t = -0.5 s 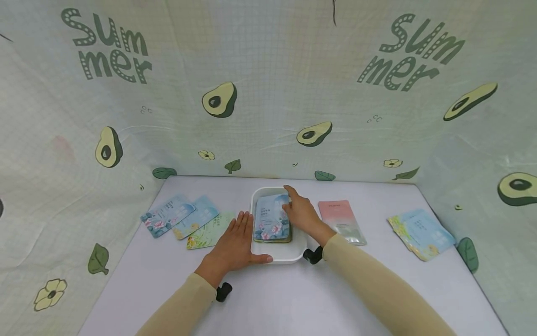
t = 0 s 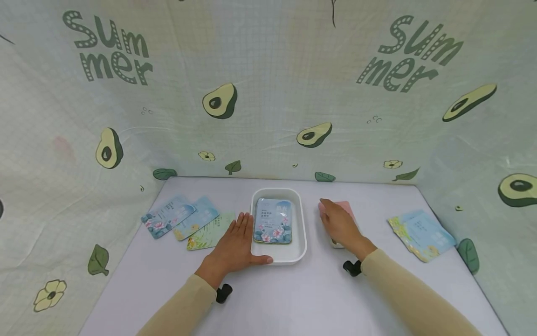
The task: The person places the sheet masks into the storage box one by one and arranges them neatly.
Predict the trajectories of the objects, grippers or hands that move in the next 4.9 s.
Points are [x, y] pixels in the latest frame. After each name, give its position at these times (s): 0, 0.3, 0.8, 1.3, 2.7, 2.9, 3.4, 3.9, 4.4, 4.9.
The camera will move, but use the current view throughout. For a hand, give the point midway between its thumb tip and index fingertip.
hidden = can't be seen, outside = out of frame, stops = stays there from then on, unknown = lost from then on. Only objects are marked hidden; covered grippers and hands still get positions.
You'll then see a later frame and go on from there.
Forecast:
pink and silver sheet mask: [341, 222] [338, 224] [336, 222] [338, 223] [334, 217] [331, 215] [332, 208] [323, 195] [288, 205] [274, 217]
right hand: [324, 209] [346, 226] [342, 226] [342, 215] [345, 206] [344, 204] [344, 193] [337, 178] [300, 190] [284, 202]

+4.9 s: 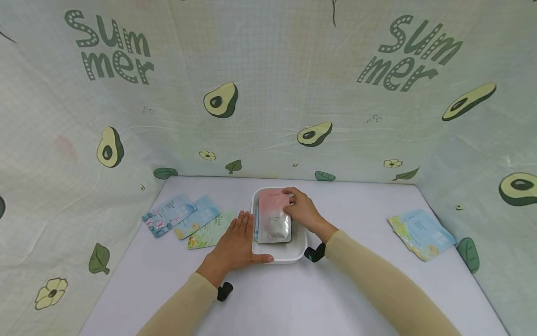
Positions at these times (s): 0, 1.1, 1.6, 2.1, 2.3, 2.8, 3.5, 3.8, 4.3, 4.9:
light blue sheet mask with yellow flowers: [424, 233] [424, 233] [424, 233] [424, 233] [425, 235] [402, 226] [342, 217] [334, 217] stops
right hand: [284, 201] [297, 202] [353, 207] [406, 227] [412, 233] [384, 229] [328, 227] [324, 221] [340, 211] [341, 213]

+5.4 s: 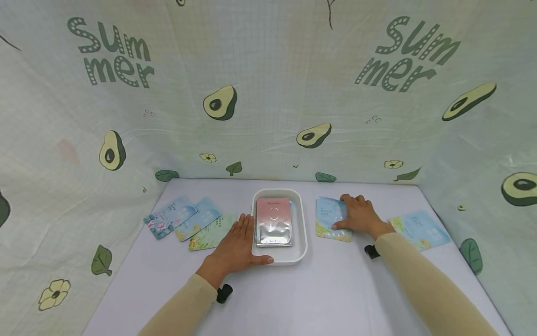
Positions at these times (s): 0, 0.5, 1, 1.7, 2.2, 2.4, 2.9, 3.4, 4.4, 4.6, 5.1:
light blue sheet mask with yellow flowers: [333, 218] [332, 213] [333, 210] [331, 202] [317, 196] [301, 202] [278, 211] [272, 214] [272, 216] stops
right hand: [340, 215] [341, 206] [344, 204] [345, 192] [329, 186] [314, 191] [288, 199] [281, 204] [281, 207] [282, 206] [294, 199]

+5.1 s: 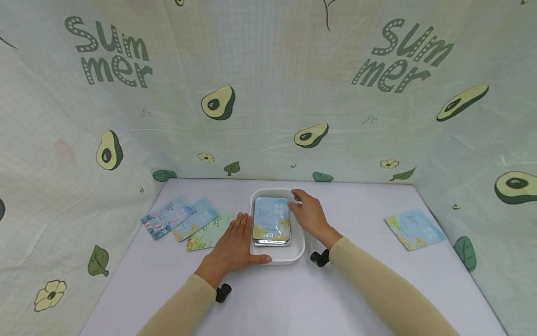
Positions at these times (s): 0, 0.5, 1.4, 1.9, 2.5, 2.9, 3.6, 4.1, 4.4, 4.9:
light blue sheet mask with yellow flowers: [415, 229] [415, 229] [415, 230] [392, 224] [336, 227] [330, 230] stops
right hand: [292, 198] [337, 205] [423, 233] [398, 228] [342, 232] [338, 223] [341, 224] [341, 224] [341, 225] [341, 218]

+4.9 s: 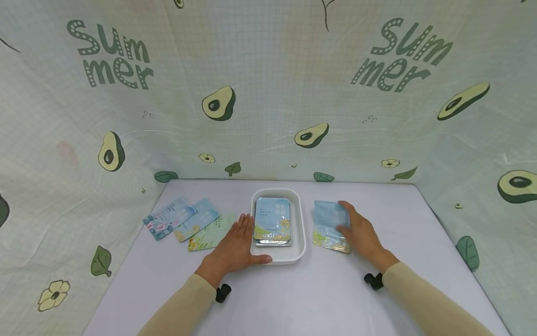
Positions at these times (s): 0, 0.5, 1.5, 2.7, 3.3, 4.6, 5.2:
light blue sheet mask with yellow flowers: [331, 226] [331, 221] [307, 200] [272, 216] stops
right hand: [342, 217] [342, 211] [319, 189] [285, 202] [300, 221] unknown

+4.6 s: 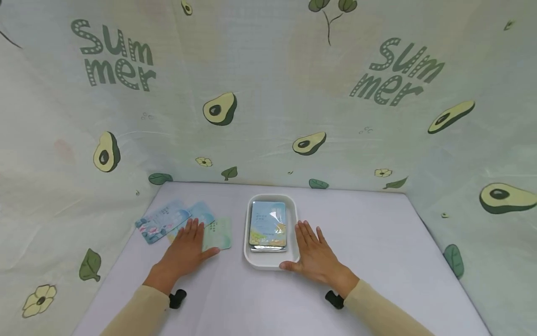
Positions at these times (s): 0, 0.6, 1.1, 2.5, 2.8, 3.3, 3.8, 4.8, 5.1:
green floral sheet mask: [204, 234] [211, 242] [218, 246] [224, 236] [223, 233] [220, 229] [217, 230] [224, 217] [241, 215]
left hand: [210, 240] [214, 267] [220, 259] [220, 236] [219, 232] [216, 221] [212, 224] [217, 213] [235, 210]

